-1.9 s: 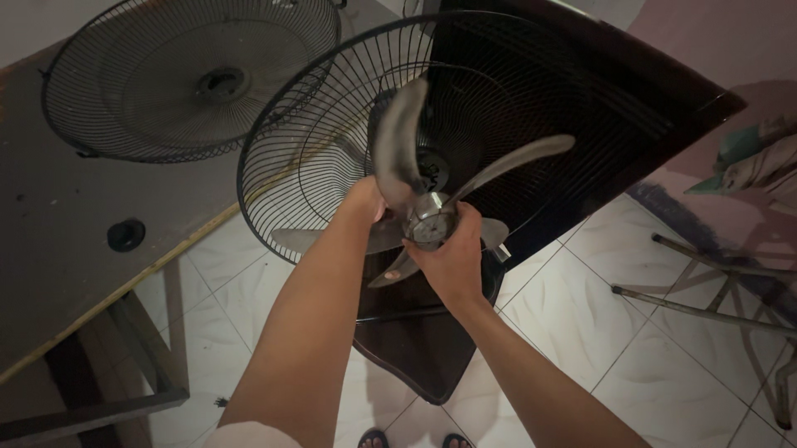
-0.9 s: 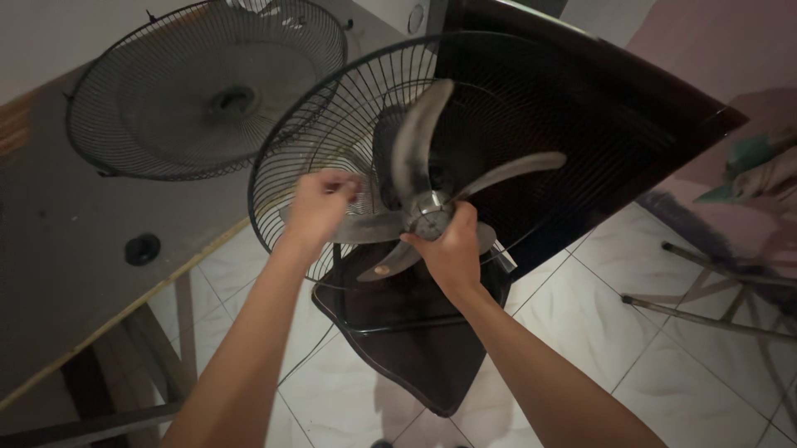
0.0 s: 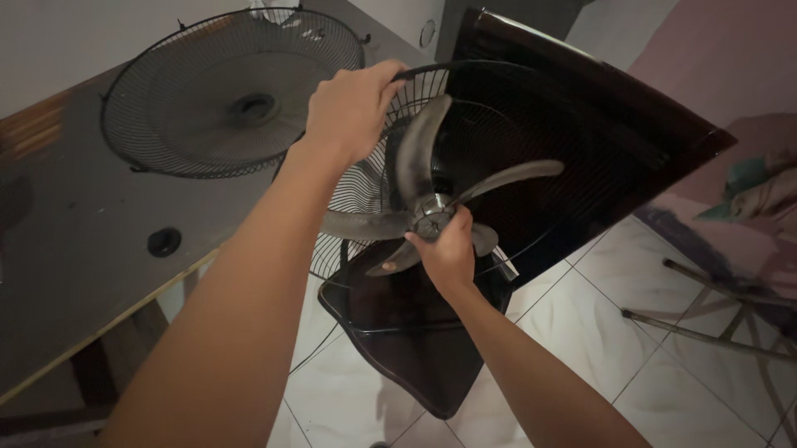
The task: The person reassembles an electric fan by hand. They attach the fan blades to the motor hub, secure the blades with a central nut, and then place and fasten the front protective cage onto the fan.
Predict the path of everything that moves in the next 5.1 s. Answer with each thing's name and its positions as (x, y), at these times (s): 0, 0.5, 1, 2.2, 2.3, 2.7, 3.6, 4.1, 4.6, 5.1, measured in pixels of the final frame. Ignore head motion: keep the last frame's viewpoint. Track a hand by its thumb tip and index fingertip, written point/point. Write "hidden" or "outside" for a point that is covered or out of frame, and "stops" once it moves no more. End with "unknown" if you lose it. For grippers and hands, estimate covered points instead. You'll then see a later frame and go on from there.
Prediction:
round black blade nut: (163, 241) (163, 241) (147, 248) (202, 284) (234, 288) (377, 282) (437, 243) stops
left hand: (400, 81)/(402, 73) (401, 103)/(398, 47) (179, 273)/(154, 249) (212, 308)/(205, 267) (243, 312)/(241, 272) (347, 291)/(361, 255) (383, 185)/(370, 89) (385, 191)/(373, 90) stops
right hand: (407, 236)/(455, 205) (435, 268)/(470, 232) (359, 281)/(347, 269) (217, 287)/(230, 270) (242, 292)/(258, 278) (383, 280)/(398, 265) (424, 244)/(446, 249) (439, 232)/(436, 237) (443, 231)/(432, 232) (430, 236)/(429, 235)

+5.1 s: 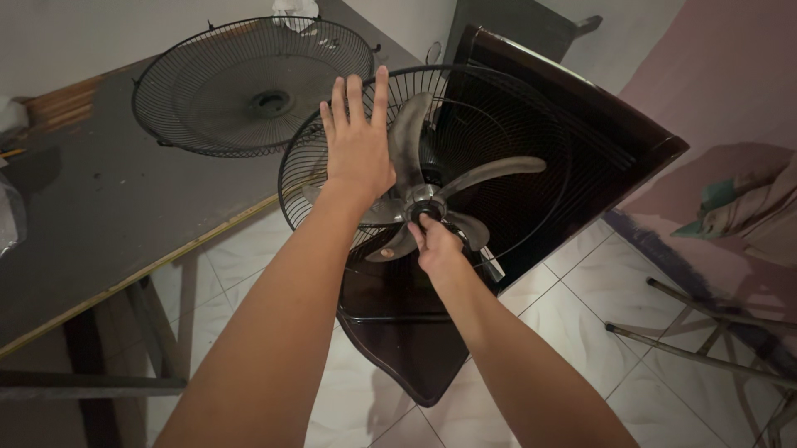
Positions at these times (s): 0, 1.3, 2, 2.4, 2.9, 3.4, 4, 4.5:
left hand: (378, 161)/(377, 68) (380, 161)/(378, 67) (384, 165)/(379, 70) (390, 162)/(381, 70) (386, 165)/(379, 74) (390, 166)/(382, 72) stops
right hand: (422, 214)/(422, 214) (425, 216)/(431, 217) (422, 225)/(436, 219) (428, 219)/(432, 222) (431, 216)/(432, 220) (440, 216)/(429, 215) (437, 213)/(433, 216) (432, 212)/(432, 217)

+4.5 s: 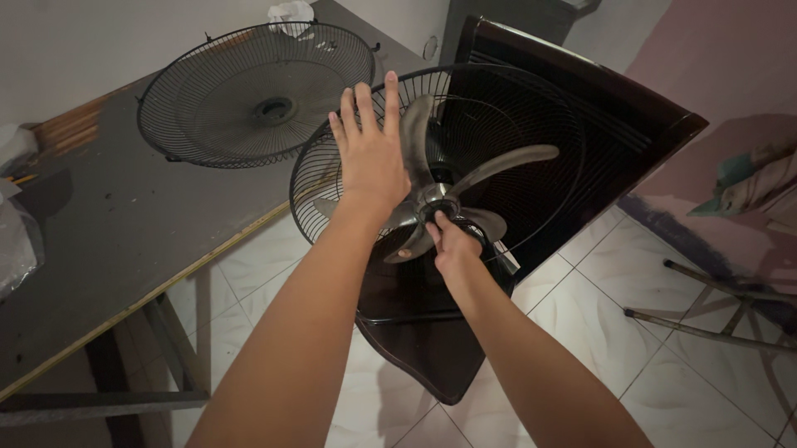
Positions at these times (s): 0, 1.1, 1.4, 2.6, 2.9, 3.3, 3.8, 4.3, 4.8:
five-blade fan rotor: (437, 200) (437, 200) (437, 200) (437, 187) stops
left hand: (400, 170)/(384, 75) (394, 172)/(390, 79) (402, 175)/(387, 85) (406, 180)/(392, 159) (404, 180)/(392, 153) (410, 178)/(388, 150) stops
right hand: (439, 211)/(439, 216) (450, 220)/(435, 219) (455, 229)/(454, 229) (433, 204)/(446, 210) (439, 203)/(442, 213) (442, 200)/(443, 208) (443, 197)/(444, 208) (437, 213)/(448, 199) (450, 201)/(434, 209)

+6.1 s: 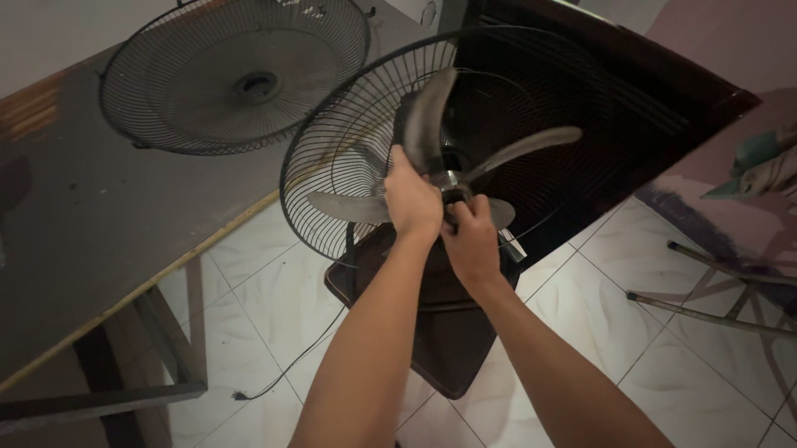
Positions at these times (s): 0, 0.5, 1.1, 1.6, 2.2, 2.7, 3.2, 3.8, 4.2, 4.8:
round black blade nut: (456, 205) (460, 228) (455, 202) (452, 204) (457, 207) (462, 207) (462, 206) (465, 212) (465, 206) (464, 216)
right hand: (441, 222)/(450, 209) (448, 236)/(459, 224) (451, 208)/(458, 212) (466, 201)/(441, 206) (458, 202)/(449, 213) (448, 213)/(464, 212) (457, 206)/(458, 213) (452, 214)/(464, 214) (451, 220)/(464, 203) (458, 204)/(452, 228)

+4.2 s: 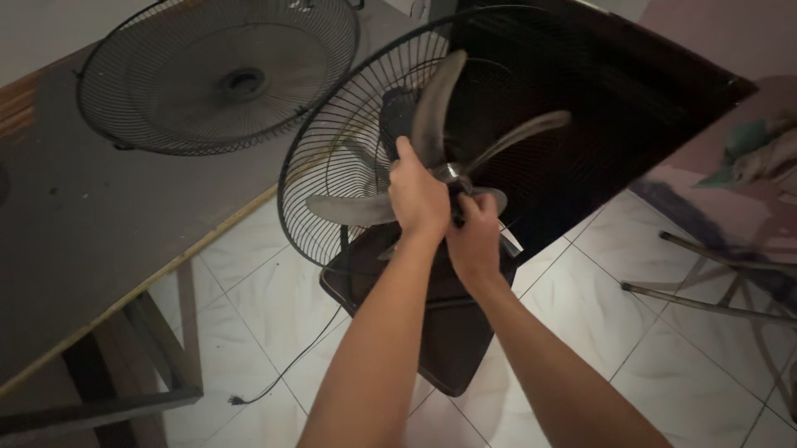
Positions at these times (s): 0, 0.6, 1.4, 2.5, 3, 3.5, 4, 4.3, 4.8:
five-blade fan rotor: (451, 178) (451, 182) (454, 183) (455, 184) (452, 185) (452, 184) (446, 194) (444, 201) (444, 201)
round black blade nut: (460, 199) (458, 210) (458, 205) (460, 212) (459, 217) (461, 210) (474, 248) (455, 242) (435, 373)
left hand: (426, 177)/(398, 139) (427, 178)/(402, 140) (426, 180)/(400, 147) (427, 181)/(397, 151) (426, 185)/(393, 161) (424, 184)/(390, 163) (412, 193)/(378, 182) (426, 223)/(430, 231) (425, 366)/(426, 343)
right hand: (446, 214)/(459, 196) (453, 198)/(446, 222) (454, 200)/(459, 207) (447, 223)/(457, 209) (445, 223)/(459, 214) (446, 202)/(458, 207) (460, 255)/(476, 240) (452, 260)/(457, 230) (459, 370)/(455, 331)

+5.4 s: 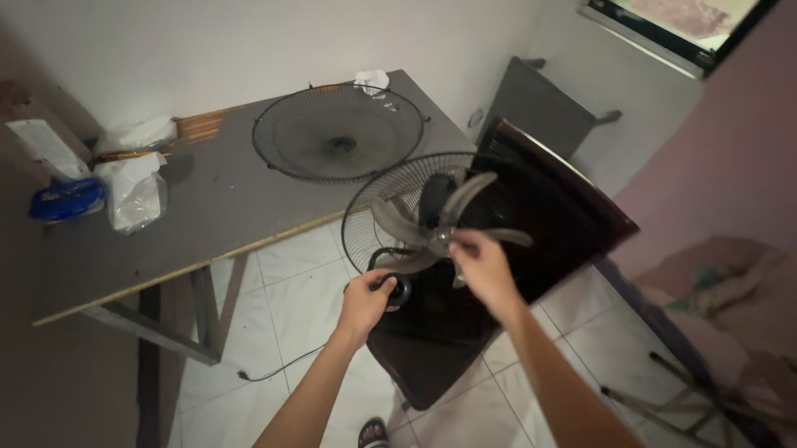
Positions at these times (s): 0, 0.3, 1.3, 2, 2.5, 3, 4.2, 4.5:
five-blade fan rotor: (442, 240) (442, 237) (443, 254) (332, 278) (165, 177) (142, 129) (101, 86) (101, 86)
black fan body with rear cage and stand: (440, 212) (438, 210) (433, 231) (324, 237) (171, 131) (148, 91) (108, 63) (108, 63)
round black blade nut: (395, 290) (387, 256) (367, 262) (314, 345) (167, 212) (141, 149) (106, 167) (106, 235)
left hand: (393, 279)/(397, 276) (385, 248)/(388, 246) (366, 257)/(363, 255) (310, 332)/(313, 322) (159, 199)/(167, 200) (128, 137)/(136, 140) (101, 159)/(107, 154) (107, 234)/(113, 222)
right hand: (455, 249)/(453, 238) (457, 144)/(462, 143) (419, 187)/(444, 188) (276, 144)/(292, 160) outside/(53, 8) outside (104, 97)/(102, 90) (121, 219)/(125, 201)

